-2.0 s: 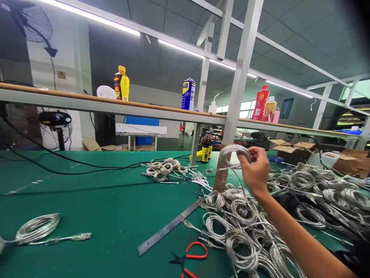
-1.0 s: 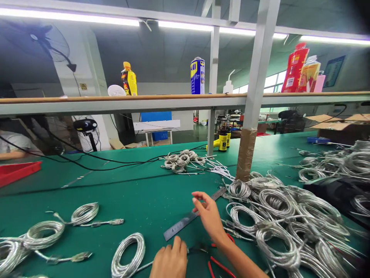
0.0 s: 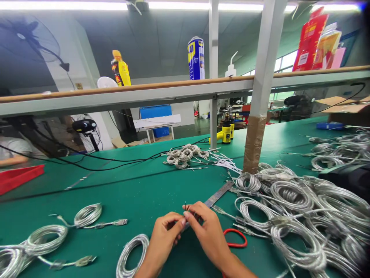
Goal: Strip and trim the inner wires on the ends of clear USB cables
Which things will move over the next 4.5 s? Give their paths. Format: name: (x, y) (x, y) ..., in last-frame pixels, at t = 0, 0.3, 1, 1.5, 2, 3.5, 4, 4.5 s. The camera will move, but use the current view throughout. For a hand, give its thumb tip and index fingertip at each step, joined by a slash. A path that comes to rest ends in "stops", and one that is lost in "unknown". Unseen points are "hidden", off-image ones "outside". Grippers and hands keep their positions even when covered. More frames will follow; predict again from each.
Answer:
coiled clear USB cable: (133, 256) (133, 256) (133, 258) (134, 258) (135, 259) hidden hidden (144, 239)
left hand: (188, 217)/(189, 226) (183, 213)/(186, 219) (184, 215)/(188, 219) (189, 216)/(189, 225) (191, 218)/(191, 230) unknown
right hand: (187, 214)/(183, 213) (178, 226)/(178, 219) (181, 236)/(178, 241) (190, 214)/(185, 221) (190, 213)/(190, 219) unknown

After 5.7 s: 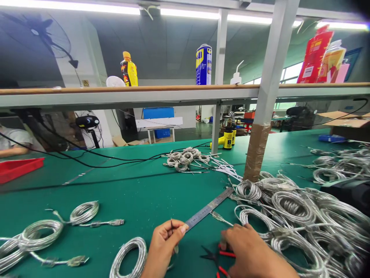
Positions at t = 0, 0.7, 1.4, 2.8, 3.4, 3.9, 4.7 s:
red-handled scissors: (220, 260) (197, 237) (197, 242) (203, 232) (214, 244) (225, 255) (225, 255)
left hand: (188, 223)/(187, 232) (183, 220)/(183, 228) (183, 223)/(184, 230) (186, 226)/(191, 226) (185, 222)/(187, 230) (190, 235)/(191, 247) (184, 223)/(187, 228)
right hand: (235, 266)/(224, 254) (193, 236)/(196, 240) (187, 243)/(203, 251) (192, 227)/(200, 234) (217, 242)/(216, 245) (188, 224)/(188, 247) (177, 236)/(176, 243)

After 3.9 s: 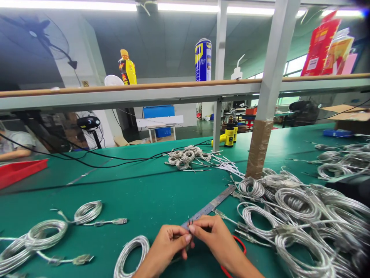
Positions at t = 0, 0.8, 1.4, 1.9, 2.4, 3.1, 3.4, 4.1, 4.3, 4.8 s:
red-handled scissors: (234, 251) (234, 251) (234, 251) (234, 251) (234, 251) (234, 251) (234, 251) (218, 251) (215, 237) (203, 240)
left hand: (192, 233)/(193, 245) (186, 222)/(190, 227) (186, 223)/(190, 225) (186, 222)/(189, 224) (187, 223)/(190, 224) (188, 224)/(192, 228) (190, 227)/(195, 233) (187, 221)/(191, 231) stops
right hand: (191, 223)/(190, 245) (180, 235)/(178, 241) (177, 245)/(181, 250) (177, 251)/(181, 251) (174, 256)/(185, 251) (176, 259)/(186, 253) (175, 262)/(179, 252) (236, 250)/(221, 241) (223, 236)/(217, 236) (190, 245)/(204, 245)

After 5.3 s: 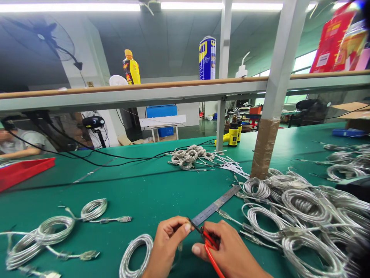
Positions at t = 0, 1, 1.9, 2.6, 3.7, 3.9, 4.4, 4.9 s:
coiled clear USB cable: (136, 256) (136, 257) (135, 254) (139, 253) (134, 257) (133, 254) (132, 245) (129, 247)
red-handled scissors: (209, 244) (225, 263) (225, 263) (225, 263) (225, 263) hidden hidden hidden
steel ruler: (212, 208) (212, 208) (205, 211) (211, 211) (214, 216) stops
left hand: (191, 222)/(194, 232) (187, 214)/(189, 223) (172, 234)/(171, 247) (173, 244)/(170, 259) (177, 212)/(179, 211) (180, 209)/(184, 213) (185, 212)/(183, 228) (179, 206)/(180, 215)
right hand: (196, 245)/(214, 250) (219, 243)/(212, 234) (182, 206)/(193, 223) (184, 207)/(195, 225) (176, 207)/(171, 212) (178, 200)/(175, 208) (177, 208)/(173, 214) (174, 202)/(174, 208)

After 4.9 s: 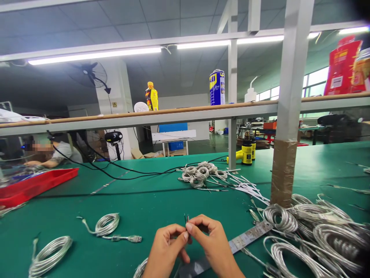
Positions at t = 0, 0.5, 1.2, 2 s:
coiled clear USB cable: (142, 270) (140, 274) (137, 276) outside
left hand: (192, 230)/(193, 240) (194, 232)/(195, 247) (183, 221)/(186, 224) (180, 224)/(183, 223)
right hand: (187, 225)/(187, 232) (188, 225)/(185, 230) (177, 243)/(178, 248) (171, 258)/(171, 258)

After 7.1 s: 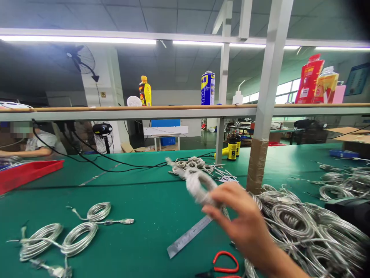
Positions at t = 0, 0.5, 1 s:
coiled clear USB cable: (201, 188) (165, 237) (136, 277)

